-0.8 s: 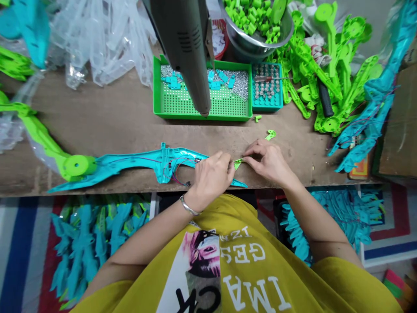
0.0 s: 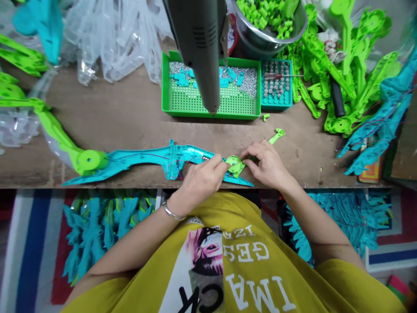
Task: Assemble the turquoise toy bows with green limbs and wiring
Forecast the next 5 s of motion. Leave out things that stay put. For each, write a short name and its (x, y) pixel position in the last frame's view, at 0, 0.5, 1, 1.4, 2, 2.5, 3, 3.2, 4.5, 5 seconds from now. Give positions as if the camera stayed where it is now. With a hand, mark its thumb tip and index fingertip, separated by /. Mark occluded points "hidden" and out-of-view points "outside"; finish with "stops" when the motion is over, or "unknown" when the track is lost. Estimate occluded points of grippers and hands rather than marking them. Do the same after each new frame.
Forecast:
clear plastic blade: hidden hidden hidden hidden hidden hidden hidden (117, 44) (271, 159) (263, 158)
left hand: (227, 169)/(227, 170) (219, 160)/(218, 164) (218, 163)/(218, 166) (208, 162)/(210, 166) (209, 155)/(210, 159) (213, 152)/(216, 149) (149, 60)/(135, 59) (156, 56)/(145, 62) (245, 186)/(248, 150) (244, 185)/(245, 152)
right hand: (246, 159)/(240, 161) (248, 161)/(236, 167) (233, 170)/(224, 164) (230, 171)/(220, 166) (230, 171)/(218, 164) (230, 171)/(219, 165) (231, 170)/(219, 165) (231, 171)/(218, 166) (268, 162)/(270, 159) (258, 159)/(261, 157)

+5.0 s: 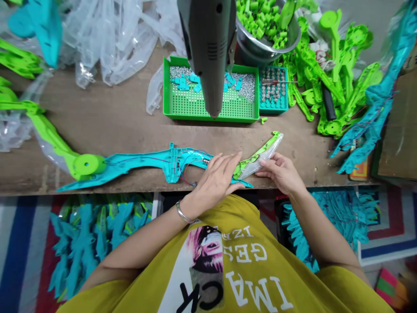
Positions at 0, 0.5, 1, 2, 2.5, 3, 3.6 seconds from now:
green limb cover: hidden hidden hidden hidden hidden outside (402, 30)
green limb cover: hidden hidden hidden hidden hidden outside (385, 38)
left hand: (245, 186)/(246, 154) (245, 187)/(248, 156) (241, 179)/(248, 167) (238, 175)/(247, 165) (237, 176)/(249, 162) (236, 174)/(248, 160) (226, 178)/(237, 166)
right hand: (258, 160)/(261, 158) (256, 160)/(262, 158) (255, 157)/(267, 157) outside outside outside (370, 80)/(377, 77)

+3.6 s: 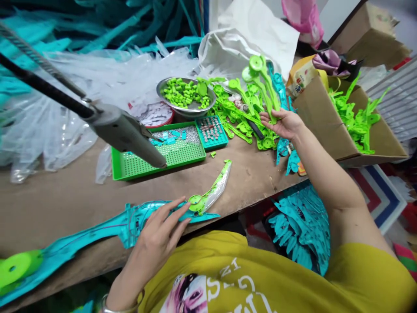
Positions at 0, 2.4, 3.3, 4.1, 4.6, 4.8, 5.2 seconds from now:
green limb cover: (266, 87) (317, 74) (274, 137) (230, 195) (249, 176) (234, 181) (225, 187)
green limb cover: (261, 91) (282, 80) (251, 162) stops
left hand: (186, 220)/(192, 204) (180, 221)/(188, 204) (179, 223)/(186, 209) (198, 215)/(203, 209) (201, 216)/(182, 190) (218, 217)/(213, 197) (213, 207)/(211, 191)
right hand: (268, 112)/(270, 110) (294, 105)/(294, 104) (273, 168)/(274, 163) (239, 197)/(235, 188) (228, 196)/(230, 193) (219, 193)/(223, 190) (234, 160)/(237, 157)

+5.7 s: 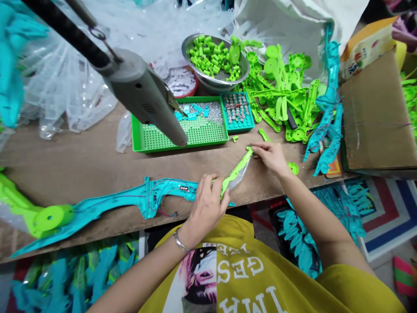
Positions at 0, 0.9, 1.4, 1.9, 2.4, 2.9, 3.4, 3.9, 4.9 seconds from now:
clear plastic blade: (239, 178) (239, 178) (239, 178) (235, 185) (237, 183) (229, 181) stops
green limb cover: (237, 170) (236, 169) (238, 169) (236, 172) (232, 178) (211, 178) stops
gray electric screwdriver: (147, 96) (147, 96) (147, 96) (147, 96) (147, 96) (147, 96) (146, 98) (168, 83) (161, 86)
left hand: (226, 189)/(227, 179) (228, 194)/(233, 173) (229, 195)/(232, 174) (234, 204)/(229, 172) (216, 190)/(212, 187) (204, 192)/(205, 184) (224, 210)/(215, 188) (214, 202)/(216, 189) (213, 201)/(213, 189)
right hand: (249, 147)/(249, 145) (244, 152)/(251, 147) (246, 149)/(251, 149) (236, 165)/(239, 164) (232, 175)/(239, 167) (242, 161)/(257, 153) (151, 138)/(163, 99) (152, 94)/(167, 89) (152, 109)/(167, 100)

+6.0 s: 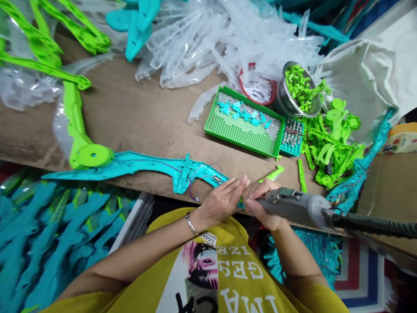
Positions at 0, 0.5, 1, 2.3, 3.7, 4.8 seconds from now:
gray electric screwdriver: (295, 206) (311, 119) (293, 108) (317, 177) (297, 111) (354, 171)
left hand: (247, 203)/(248, 179) (244, 203)/(252, 191) stops
right hand: (244, 207)/(253, 203) (274, 111)/(279, 108) (261, 105)/(261, 109) (270, 181)/(275, 174) (263, 108)/(265, 109) (315, 157)/(322, 156)

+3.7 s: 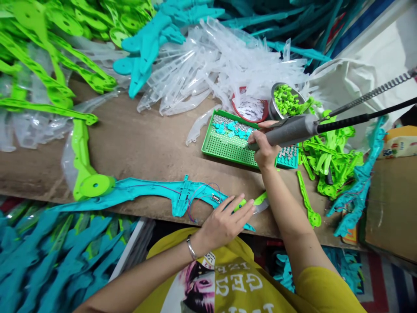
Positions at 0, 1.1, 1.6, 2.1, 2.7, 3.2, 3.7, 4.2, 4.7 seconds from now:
turquoise bow body with wiring: (182, 195) (182, 195) (182, 195) (182, 195) (202, 196) stops
green limb cover: (258, 200) (258, 200) (258, 200) (258, 200) (270, 210) (271, 205) stops
gray electric screwdriver: (285, 134) (351, 188) (338, 181) (307, 182) (288, 155) (278, 146) stops
turquoise bow cover shell: hidden hidden hidden hidden hidden (154, 38) (177, 66) (216, 113) (210, 119)
small green plastic clip: (278, 171) (278, 171) (278, 171) hidden hidden hidden hidden (264, 211) (221, 219)
left hand: (246, 221)/(254, 208) (245, 222)/(255, 208) (249, 227)/(255, 209) (246, 235)/(257, 214) (203, 229)/(202, 185) (166, 46)/(143, 24) unknown
right hand: (256, 130)/(258, 129) (312, 172)/(319, 171) (297, 174)/(302, 173) (287, 179)/(293, 159) (253, 158)/(256, 154) (249, 166)/(259, 139) (285, 174)/(275, 170) (265, 204)/(259, 202) (227, 213)/(222, 214)

